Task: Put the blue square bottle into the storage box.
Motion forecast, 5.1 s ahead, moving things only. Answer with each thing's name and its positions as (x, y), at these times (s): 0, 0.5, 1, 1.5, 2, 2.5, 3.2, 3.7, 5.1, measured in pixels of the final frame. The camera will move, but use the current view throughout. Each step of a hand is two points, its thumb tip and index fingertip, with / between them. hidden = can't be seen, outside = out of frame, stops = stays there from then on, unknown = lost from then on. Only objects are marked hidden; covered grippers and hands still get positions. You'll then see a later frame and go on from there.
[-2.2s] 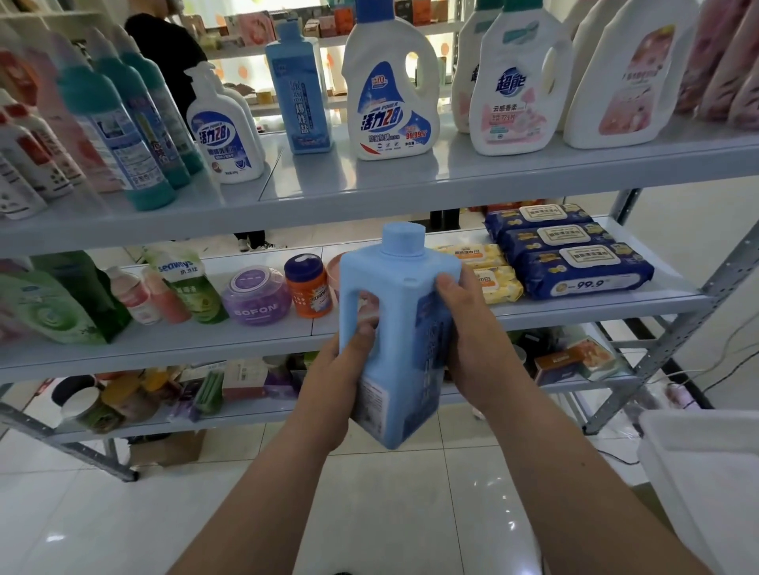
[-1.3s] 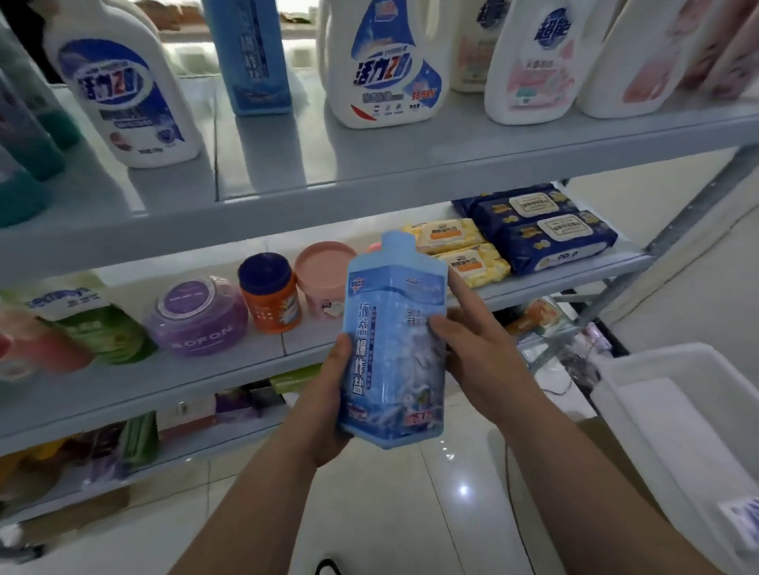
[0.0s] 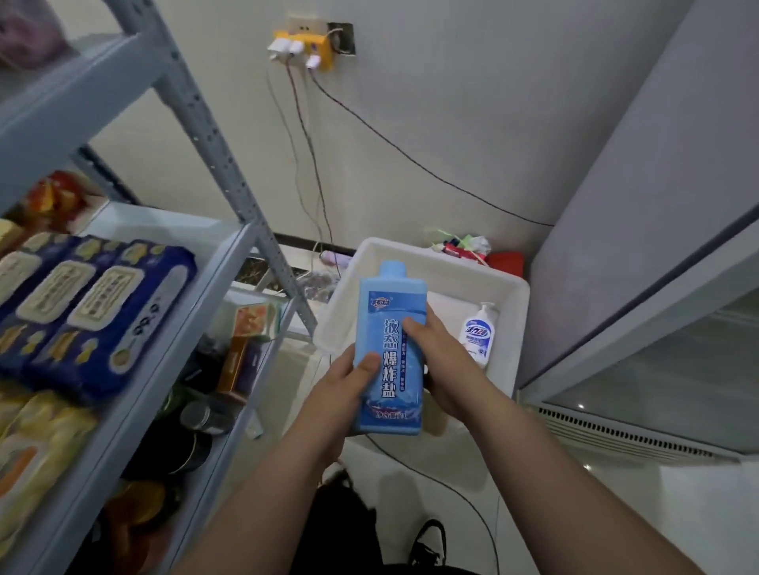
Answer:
blue square bottle: (390, 351) (434, 310) (443, 331) (446, 334) (449, 318) (454, 306) (454, 306) hidden hidden
left hand: (376, 350)/(383, 345) (417, 287)/(426, 287) (435, 310)/(440, 313) (438, 318)/(443, 319) (433, 317)/(434, 307) (394, 270)/(387, 262) outside unknown
right hand: (404, 316)/(396, 302) (444, 270)/(438, 272) (458, 308)/(454, 298) (461, 316)/(455, 307) (452, 323)/(454, 313) (409, 275)/(399, 260) (85, 516)/(45, 499) unknown

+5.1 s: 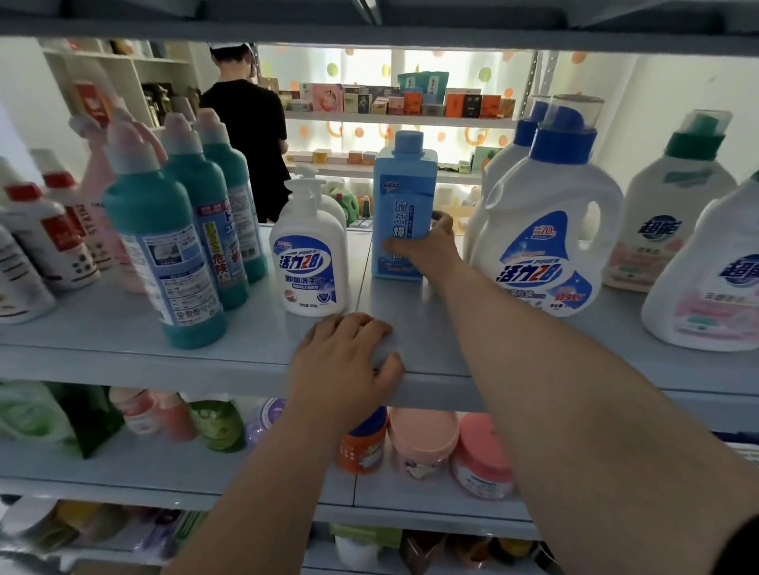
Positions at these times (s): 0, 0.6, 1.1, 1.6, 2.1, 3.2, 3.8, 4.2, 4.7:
blue square bottle: (403, 210) (412, 242) (408, 371) (325, 557) outside outside outside outside outside
left hand: (390, 347)/(385, 326) (385, 354)/(365, 324) (357, 451)/(348, 367) outside/(315, 527) outside (333, 535)/(372, 564) outside/(330, 521) outside outside/(336, 557)
right hand: (381, 245)/(426, 219) (386, 288)/(432, 253) (381, 436)/(410, 363) (373, 559)/(355, 501) (423, 531)/(372, 526) (399, 517)/(379, 518) outside/(372, 465) (370, 526)/(361, 467) outside/(351, 516)

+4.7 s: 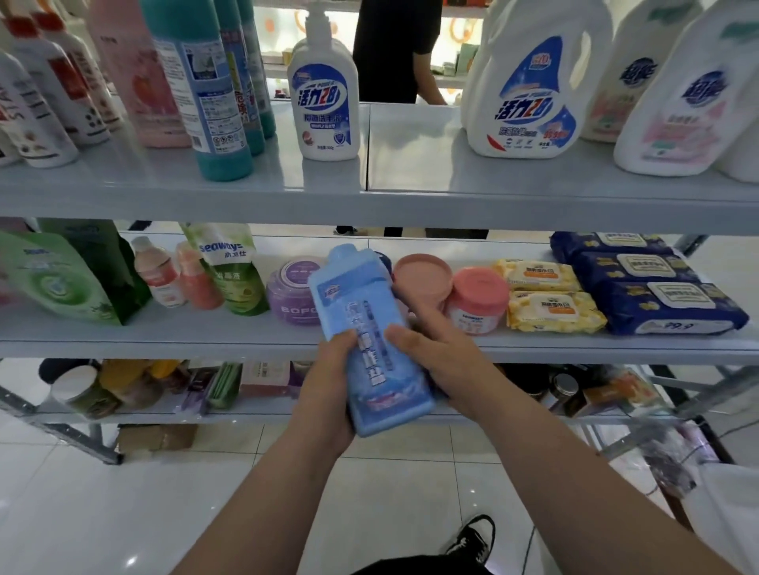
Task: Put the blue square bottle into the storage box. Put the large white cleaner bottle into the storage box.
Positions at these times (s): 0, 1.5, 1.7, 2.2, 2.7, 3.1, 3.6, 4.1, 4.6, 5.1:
blue square bottle: (370, 341) (398, 297) (414, 242) (460, 88) (459, 55) (443, 53) (433, 52) stops
large white detergent jug with blue cap: (534, 75) (534, 75) (534, 75) (534, 75) (534, 75) (534, 75) (527, 79) (526, 90) (503, 147) (580, 255)
left hand: (357, 329)/(373, 321) (385, 287)/(367, 273) (423, 261)/(369, 211) (464, 109)/(403, 61) (456, 82)/(417, 13) (434, 74)/(422, 27) (426, 76)/(406, 60) (482, 130)/(477, 110) (473, 186)/(454, 180) (503, 278)/(532, 269)
right hand: (379, 324)/(384, 287) (426, 291)/(426, 243) (444, 248)/(444, 197) (483, 104)/(487, 57) (526, 98)/(537, 57) (564, 97)/(609, 40) (578, 86)/(584, 71) (581, 95)/(583, 89) (581, 146)/(558, 151) (608, 270)/(541, 255)

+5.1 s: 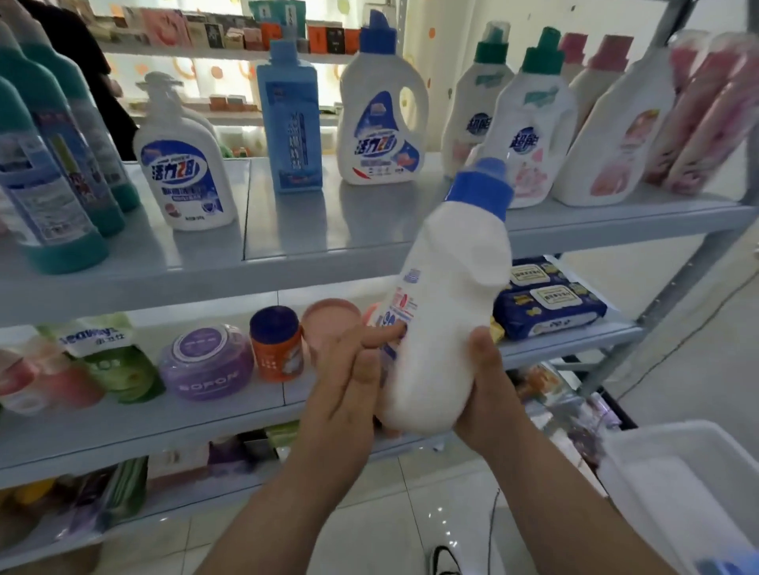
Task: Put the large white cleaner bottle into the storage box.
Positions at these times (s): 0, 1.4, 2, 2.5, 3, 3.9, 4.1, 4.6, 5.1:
large white detergent jug with blue cap: (441, 308) (741, 422) outside outside (756, 495) (678, 513) (671, 515) (659, 524) (684, 518)
left hand: (373, 346)/(399, 332) outside outside outside outside (704, 477)/(705, 478) (687, 477)/(698, 475) (666, 486)/(674, 483) (698, 479)/(703, 474)
right hand: (454, 332)/(418, 304) outside outside outside outside (708, 506)/(710, 518) (698, 505)/(701, 519) (688, 509)/(704, 527) (712, 503)/(723, 509)

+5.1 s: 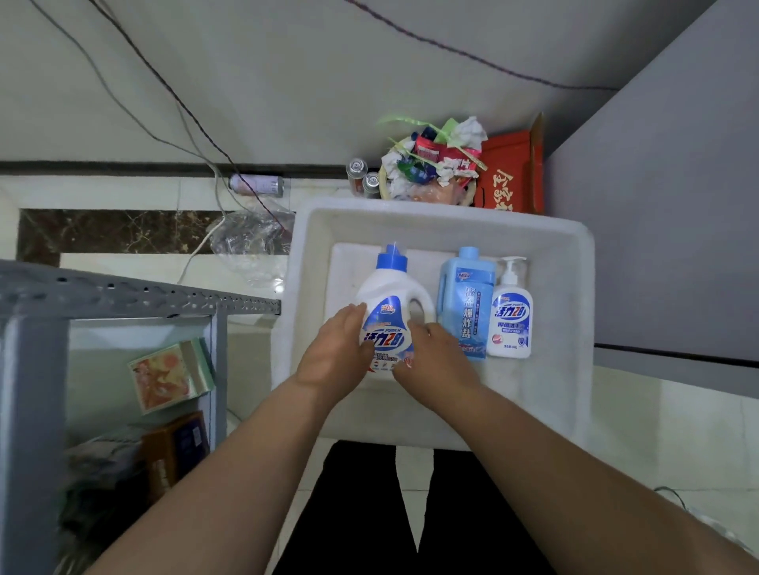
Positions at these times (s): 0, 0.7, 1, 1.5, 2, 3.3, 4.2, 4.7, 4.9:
large white detergent jug with blue cap: (393, 318) (379, 304) stops
left hand: (366, 340)/(361, 308) outside unknown
right hand: (397, 361)/(405, 328) outside outside unknown

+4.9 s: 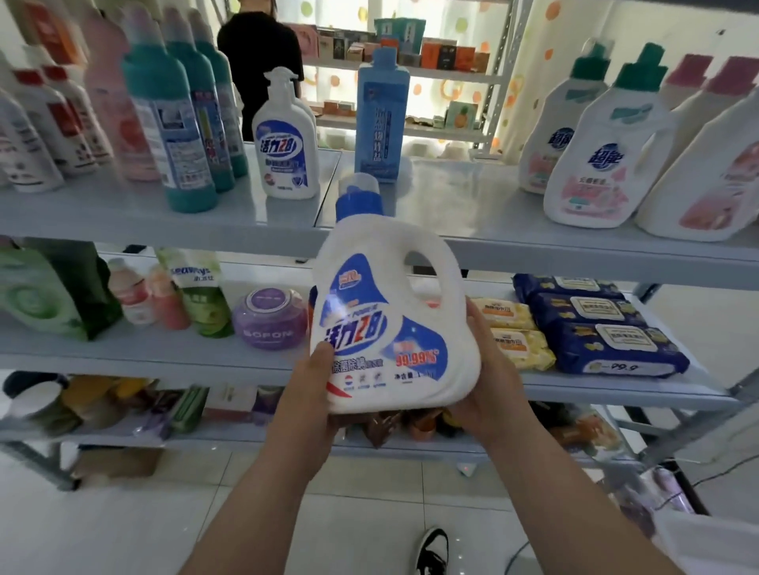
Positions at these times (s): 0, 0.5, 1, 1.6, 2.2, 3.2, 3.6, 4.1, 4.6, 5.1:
large white detergent jug with blue cap: (389, 311) (408, 351) (385, 357) (452, 413) (684, 487) outside outside outside outside outside
left hand: (333, 341)/(347, 334) (351, 347)/(375, 348) (349, 372)/(369, 366) (453, 415)/(473, 430) (639, 449)/(654, 469) outside outside outside outside outside
right hand: (451, 316)/(425, 300) (414, 380)/(420, 344) (437, 379)/(425, 331) (483, 449)/(471, 396) (745, 494)/(722, 492) outside outside outside outside outside

